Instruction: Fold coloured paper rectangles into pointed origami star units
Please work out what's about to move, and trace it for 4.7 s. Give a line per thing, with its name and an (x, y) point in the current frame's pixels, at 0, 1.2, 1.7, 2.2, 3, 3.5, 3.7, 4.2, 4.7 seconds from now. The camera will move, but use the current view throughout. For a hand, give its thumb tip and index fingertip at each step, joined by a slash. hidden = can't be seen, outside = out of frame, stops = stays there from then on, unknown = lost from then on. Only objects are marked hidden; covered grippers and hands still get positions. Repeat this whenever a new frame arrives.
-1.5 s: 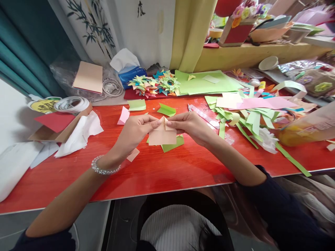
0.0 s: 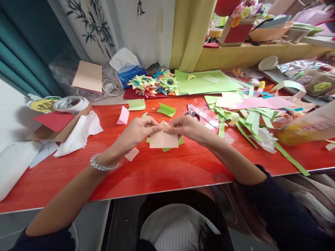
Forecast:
peach paper folded into a star unit: (164, 137) (161, 109) (168, 115) (166, 126) (168, 135) (167, 139) (167, 142) (166, 148) (161, 110)
left hand: (165, 126)/(160, 131) (150, 110)/(147, 111) (161, 117)/(160, 121) (161, 116)/(164, 118) (165, 127)/(165, 129) (165, 131)/(163, 136) (165, 133)/(163, 139) (167, 134)/(164, 140) (154, 112)/(151, 115)
right hand: (163, 131)/(175, 137) (162, 121)/(158, 116) (173, 110)/(166, 105) (171, 119)/(159, 112) (164, 123)/(170, 134) (165, 134)/(172, 141) (165, 137)/(172, 142) (163, 143)/(173, 145) (167, 113)/(164, 120)

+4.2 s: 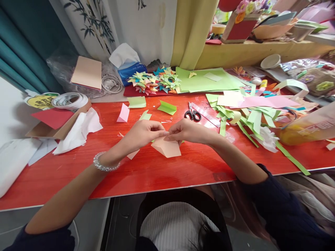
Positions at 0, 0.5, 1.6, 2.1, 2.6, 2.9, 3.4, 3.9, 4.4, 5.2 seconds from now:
peach paper folded into a star unit: (167, 146) (163, 108) (170, 122) (166, 126) (166, 128) (166, 130) (166, 120) (166, 118) (166, 120) (166, 121)
left hand: (169, 132)/(166, 138) (155, 110)/(152, 112) (161, 110)/(167, 110) (161, 118)/(165, 114) (160, 116)/(166, 114) (166, 118)/(164, 122) (162, 115)/(158, 119) (163, 113)/(161, 115) (164, 117)/(166, 113) (159, 114)/(166, 117)
right hand: (164, 141)/(175, 143) (169, 111)/(165, 117) (173, 114)/(168, 110) (173, 109)/(163, 118) (167, 121)/(170, 126) (164, 122)/(170, 129) (171, 112)/(168, 118) (170, 117)/(165, 121) (172, 111)/(165, 112) (172, 115)/(167, 116)

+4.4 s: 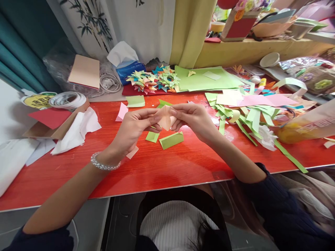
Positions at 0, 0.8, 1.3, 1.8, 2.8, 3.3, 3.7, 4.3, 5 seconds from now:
peach paper folded into a star unit: (165, 119) (164, 120) (162, 116) (159, 124) (165, 114) (164, 114) (163, 116) (164, 123) (165, 121)
left hand: (163, 116)/(165, 112) (158, 113)/(165, 116) (159, 118)/(165, 106) (161, 116)/(161, 117) (160, 116)/(162, 104) (158, 117)/(165, 115) (163, 117)/(162, 116) (162, 117)/(161, 117) (166, 118)/(165, 120)
right hand: (171, 110)/(164, 111) (171, 114)/(166, 115) (159, 126)/(162, 131) (163, 119)/(168, 126) (174, 112)/(167, 106) (170, 112)/(169, 114) (167, 116)/(168, 112) (166, 120)/(166, 124) (167, 119)/(169, 124)

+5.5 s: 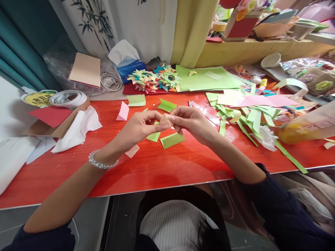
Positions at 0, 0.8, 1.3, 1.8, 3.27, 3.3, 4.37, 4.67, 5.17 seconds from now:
peach paper folded into a star unit: (165, 121) (162, 121) (161, 128) (164, 126) (163, 124) (163, 124) (164, 123) (164, 117) (129, 114)
left hand: (171, 125)/(165, 129) (166, 116)/(161, 123) (165, 119)/(162, 121) (167, 121)/(168, 113) (165, 119)/(160, 127) (165, 119)/(160, 126) (163, 118)/(161, 127) (163, 117)/(159, 124) (126, 108)/(125, 115)
right hand: (168, 116)/(171, 122) (163, 122)/(165, 128) (161, 131)/(161, 139) (167, 119)/(158, 124) (160, 128)/(165, 136) (160, 127)/(165, 135) (164, 125)/(170, 135) (167, 120)/(169, 128) (180, 108)/(176, 115)

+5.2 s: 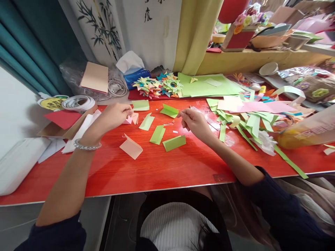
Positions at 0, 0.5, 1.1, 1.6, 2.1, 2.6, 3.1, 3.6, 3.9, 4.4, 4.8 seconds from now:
peach paper folded into a star unit: (135, 118) (139, 134) hidden hidden hidden hidden hidden hidden hidden hidden hidden
peach paper rectangle: (131, 147) (131, 147) (169, 118) (169, 127) (171, 130) (174, 132) (177, 137) (176, 136) (176, 137) (175, 133) (169, 132)
left hand: (132, 112)/(130, 119) (127, 129)/(131, 124) (164, 116)/(160, 117) (167, 117)/(167, 111) (166, 122)/(170, 114) (167, 127)/(176, 120) (173, 130)/(180, 126) (176, 127)/(173, 131) (176, 126)/(172, 132) (174, 126)/(172, 127) (170, 120)/(171, 121)
right hand: (181, 113)/(178, 119) (178, 119)/(175, 123) (172, 120)/(171, 125) (174, 119)/(172, 125) (178, 116)/(172, 121) (178, 117)/(176, 123) (176, 119)/(175, 126) (175, 121)/(174, 126) (175, 121)/(173, 127) (177, 118)/(174, 118) (175, 126)/(165, 118)

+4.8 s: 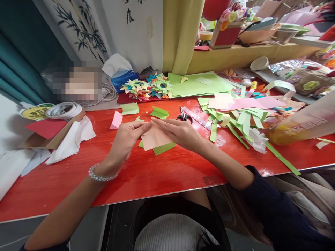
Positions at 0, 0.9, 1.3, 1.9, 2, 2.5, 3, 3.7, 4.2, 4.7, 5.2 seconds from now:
peach paper rectangle: (156, 137) (155, 140) (153, 141) (152, 143) (154, 144) (155, 146) (155, 142) (154, 143) (156, 149) (158, 119) (163, 128)
left hand: (154, 124)/(156, 125) (153, 126)/(154, 129) (153, 128)/(154, 122) (156, 129)/(156, 126) (156, 130)/(156, 127) (158, 130)/(157, 127) (156, 131)/(154, 135) (157, 131)/(155, 136) (158, 131)/(156, 137) (148, 121)/(144, 122) (158, 128)/(153, 132)
right hand: (160, 130)/(150, 122) (160, 130)/(151, 126) (158, 124)/(153, 127) (156, 129)/(154, 137) (155, 130)/(154, 138) (154, 140)/(151, 139) (156, 134)/(153, 139) (154, 140)/(158, 143) (154, 145)/(161, 147) (168, 110)/(161, 114) (161, 122)/(158, 125)

